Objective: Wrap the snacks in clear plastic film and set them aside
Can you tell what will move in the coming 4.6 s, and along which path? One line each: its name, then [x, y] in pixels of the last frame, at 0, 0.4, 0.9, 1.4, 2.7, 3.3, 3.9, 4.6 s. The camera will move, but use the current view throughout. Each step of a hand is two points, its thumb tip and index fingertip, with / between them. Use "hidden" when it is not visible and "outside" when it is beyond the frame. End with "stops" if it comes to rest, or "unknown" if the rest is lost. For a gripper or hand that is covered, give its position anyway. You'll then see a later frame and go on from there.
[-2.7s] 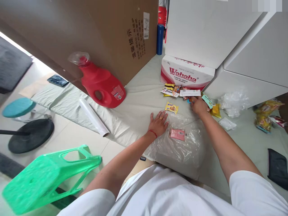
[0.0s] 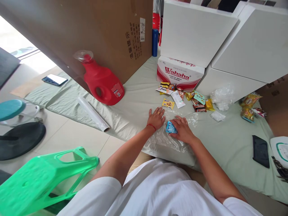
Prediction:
blue snack packet: [171, 128] [172, 125] [171, 126] [173, 122] [173, 123] [173, 123] [171, 122] [174, 122]
clear plastic film sheet: [173, 133] [173, 133] [173, 133] [173, 133] [174, 131] [175, 123] [176, 119] [176, 122]
left hand: [164, 117]/[165, 110] [164, 117]/[165, 110] [165, 116]/[165, 110] [165, 116]/[165, 110] [152, 140]/[154, 140] [159, 113]/[161, 114] [162, 121]/[167, 119] [171, 124]/[174, 124]
right hand: [170, 133]/[169, 122] [171, 131]/[170, 120] [172, 130]/[170, 121] [172, 126]/[172, 117] [189, 148]/[187, 149] [191, 120]/[189, 121] [175, 123]/[170, 121] [177, 112]/[176, 113]

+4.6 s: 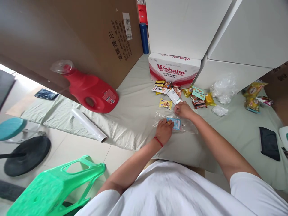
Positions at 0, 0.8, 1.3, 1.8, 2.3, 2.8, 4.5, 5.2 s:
blue snack packet: [174, 123] [172, 124] [171, 123] [171, 125] [170, 124] [175, 123] [195, 123] [257, 107]
pink snack packet: hidden hidden hidden hidden hidden hidden [198, 124] [258, 107]
clear plastic film sheet: [176, 122] [174, 123] [175, 124] [174, 124] [173, 124] [180, 123] [196, 123] [257, 107]
left hand: [171, 126]/[174, 125] [167, 125]/[169, 123] [156, 113]/[155, 110] unknown
right hand: [176, 112]/[175, 112] [176, 128]/[170, 123] [176, 131]/[167, 129] [177, 130]/[168, 123] [176, 130]/[165, 128] [176, 134]/[170, 132] [199, 127]/[198, 124] [265, 102]/[264, 101]

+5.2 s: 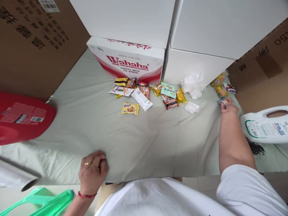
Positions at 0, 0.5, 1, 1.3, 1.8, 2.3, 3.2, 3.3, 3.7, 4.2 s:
clear plastic film sheet: [191, 107] [191, 107] [177, 112] [150, 132] [141, 142] [140, 146] [142, 141] [141, 141] [140, 141] [142, 144]
crumpled plastic film piece: hidden hidden hidden hidden [158, 124] [193, 97] [191, 100] stops
left hand: [102, 158]/[105, 158] [101, 158]/[105, 158] [107, 156]/[110, 155] [146, 147]/[140, 138] [138, 146]/[137, 152] [137, 150]/[138, 152] [134, 147]/[134, 148] [132, 147]/[133, 146] [132, 145]/[135, 142] [136, 155]/[136, 143]
right hand: [230, 95]/[230, 93] [216, 100]/[215, 98] [178, 117]/[179, 117] [152, 142]/[155, 141] [161, 128]/[162, 122] [196, 99]/[196, 97] [153, 143]/[155, 142] [153, 143]/[156, 142] [149, 149]/[150, 137] [151, 145]/[150, 144]

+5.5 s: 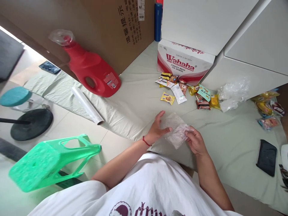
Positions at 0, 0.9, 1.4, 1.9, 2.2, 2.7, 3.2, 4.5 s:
clear plastic film sheet: [176, 130] [170, 125] [177, 127] [176, 127] [174, 124] [172, 124] [176, 127] [175, 135]
left hand: [171, 126]/[166, 114] [160, 114]/[163, 123] [161, 110]/[164, 118] [154, 108]/[162, 115] [152, 107]/[161, 113] [149, 116]/[147, 115] [166, 129]/[165, 130] [155, 119]/[153, 121]
right hand: [184, 131]/[184, 131] [186, 128]/[187, 129] [202, 130]/[204, 132] [165, 131]/[164, 132] [166, 132]/[166, 129] [169, 129]/[168, 130] [174, 133]/[168, 128] [197, 123]/[198, 126]

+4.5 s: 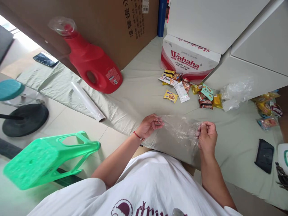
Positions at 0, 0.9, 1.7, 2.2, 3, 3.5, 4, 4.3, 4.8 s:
clear plastic film sheet: [180, 133] [176, 133] [178, 130] [176, 123] [184, 125] [186, 126] [178, 129] stops
brown snack packet: [206, 104] [206, 104] [206, 104] [206, 104] [206, 104] [206, 104] [206, 104] [203, 102] [181, 116]
left hand: [160, 117]/[157, 119] [170, 128]/[166, 131] [169, 116]/[165, 124] [159, 114]/[162, 112] [176, 122]/[176, 113] [172, 114]/[173, 107] [168, 116]/[169, 108] stops
right hand: [201, 122]/[202, 125] [196, 119]/[195, 122] [186, 130]/[189, 121] [191, 120]/[191, 124] [188, 129]/[186, 122] [179, 133]/[173, 127] [187, 117]/[184, 114] [206, 108]/[202, 98] [178, 121]/[179, 110]

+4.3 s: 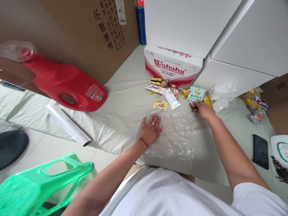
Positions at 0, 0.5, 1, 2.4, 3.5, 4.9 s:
brown snack packet: [194, 106] [172, 127] [175, 132] [172, 138] stops
yellow snack packet: [161, 104] [161, 104] [161, 104] [180, 117] [175, 130] [172, 135]
right hand: [198, 111]/[192, 102] [171, 132]/[171, 120] [174, 137]/[172, 126] [182, 123]/[186, 116] [178, 135]/[175, 125] [177, 140]/[172, 128]

